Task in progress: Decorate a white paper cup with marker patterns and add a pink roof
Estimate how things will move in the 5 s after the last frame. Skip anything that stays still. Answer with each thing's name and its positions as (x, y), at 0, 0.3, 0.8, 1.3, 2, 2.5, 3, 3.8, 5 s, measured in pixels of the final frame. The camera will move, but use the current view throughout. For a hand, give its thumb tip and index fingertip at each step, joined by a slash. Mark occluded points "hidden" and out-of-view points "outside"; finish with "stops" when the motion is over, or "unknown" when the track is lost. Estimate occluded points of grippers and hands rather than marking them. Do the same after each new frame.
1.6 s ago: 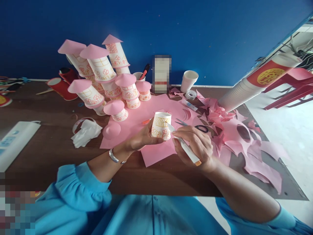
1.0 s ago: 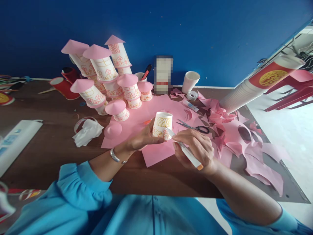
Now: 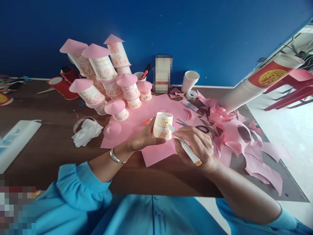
white marker with orange end: (186, 147) (184, 150) (187, 153) (188, 145) (183, 149) (185, 152) (186, 146) (183, 151) (180, 150)
right hand: (177, 137)/(172, 136) (174, 140)/(171, 140) (177, 140)/(173, 141) (178, 135)/(174, 135) (174, 139)/(170, 141) (176, 141)/(172, 141) (177, 136)/(174, 136) (175, 141)/(170, 143) (172, 141)/(168, 142)

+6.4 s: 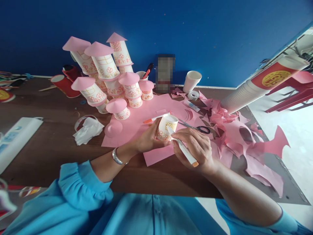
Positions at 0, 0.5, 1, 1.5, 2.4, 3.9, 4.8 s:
white marker with orange end: (183, 148) (185, 155) (185, 150) (184, 149) (184, 147) (183, 149) (188, 148)
left hand: (173, 144)/(171, 117) (172, 142)/(171, 117) (170, 138)/(169, 116) stops
right hand: (175, 139)/(171, 140) (175, 145)/(171, 145) (175, 141)/(172, 141) (175, 140)/(171, 140) (177, 137)/(173, 138) (174, 139)/(172, 140) (179, 136)/(176, 137)

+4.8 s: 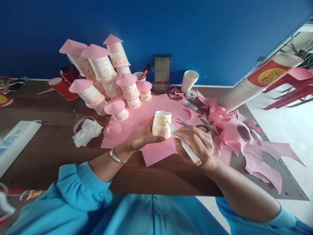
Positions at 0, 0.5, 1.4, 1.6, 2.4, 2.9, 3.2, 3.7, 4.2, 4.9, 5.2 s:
white paper cup with marker patterns: (162, 125) (161, 123) (161, 124) (161, 124) (160, 124) (160, 123) (161, 123) (158, 120) (158, 121) stops
white marker with orange end: (186, 147) (184, 149) (183, 147) (183, 145) (186, 148) (186, 147) (188, 138) (183, 128) (185, 143) (179, 145) (179, 146)
left hand: (168, 140)/(169, 117) (166, 137)/(167, 119) (167, 138)/(169, 117) (167, 139)/(169, 120) (165, 137)/(166, 122) (165, 137)/(168, 119) (167, 138)/(167, 117) (170, 134)/(164, 113) stops
right hand: (178, 136)/(174, 137) (176, 139)/(171, 139) (175, 138)/(171, 138) (176, 136)/(172, 136) (177, 138)/(173, 138) (177, 138)/(173, 138) (179, 136)/(173, 131) (172, 131)/(172, 121) (175, 138)/(169, 128) (171, 138)/(165, 131) (171, 140)/(165, 132)

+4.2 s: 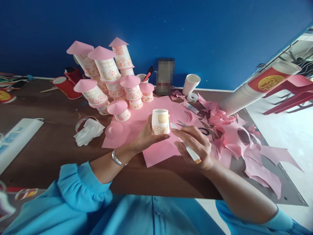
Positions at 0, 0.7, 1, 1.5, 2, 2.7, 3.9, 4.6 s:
white marker with orange end: (187, 145) (180, 146) (181, 147) (184, 148) (179, 135) (181, 132) (182, 151) (182, 149)
left hand: (172, 136)/(166, 114) (173, 137)/(164, 115) (173, 137)/(165, 115) (172, 137)/(164, 115) (171, 133)/(166, 118) (172, 134)/(169, 116) (160, 128)/(160, 115) (163, 131)/(160, 117)
right hand: (177, 140)/(172, 129) (173, 140)/(168, 133) (173, 141)/(168, 133) (174, 143)/(170, 134) (170, 136)/(168, 129) (171, 135)/(171, 127) (175, 144)/(173, 144) (174, 142)/(172, 143)

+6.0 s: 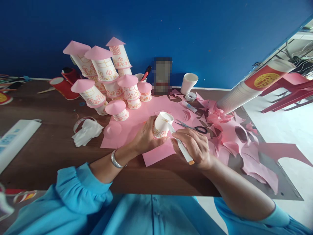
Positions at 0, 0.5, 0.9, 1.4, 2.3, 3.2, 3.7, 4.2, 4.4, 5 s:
white marker with orange end: (181, 144) (182, 143) (184, 142) (185, 140) (182, 145) (177, 149) (177, 147) (174, 149) (173, 149) (177, 145)
right hand: (173, 138)/(171, 137) (175, 136)/(173, 136) (177, 135)/(175, 135) (178, 134)/(175, 133) (176, 138)/(172, 139) (169, 141)/(168, 142) (169, 140)/(167, 140) (167, 142)/(165, 142) (166, 142)/(165, 142) (170, 138)/(169, 139)

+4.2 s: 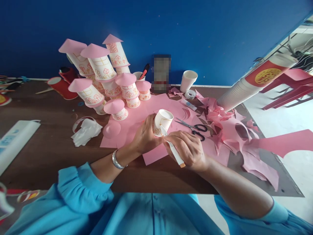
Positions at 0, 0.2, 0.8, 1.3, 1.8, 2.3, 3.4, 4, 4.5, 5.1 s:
white marker with orange end: (173, 148) (172, 147) (176, 143) (178, 143) (180, 142) (180, 145) (176, 146) (176, 146) (175, 148) (178, 147)
right hand: (166, 141)/(164, 141) (165, 141)/(164, 141) (169, 137)/(168, 138) (171, 135)/(170, 136) (173, 135)/(171, 135) (172, 138)/(170, 137) (168, 139)/(166, 137) (169, 139)/(165, 137) (168, 139)/(165, 141) (169, 138)/(167, 138)

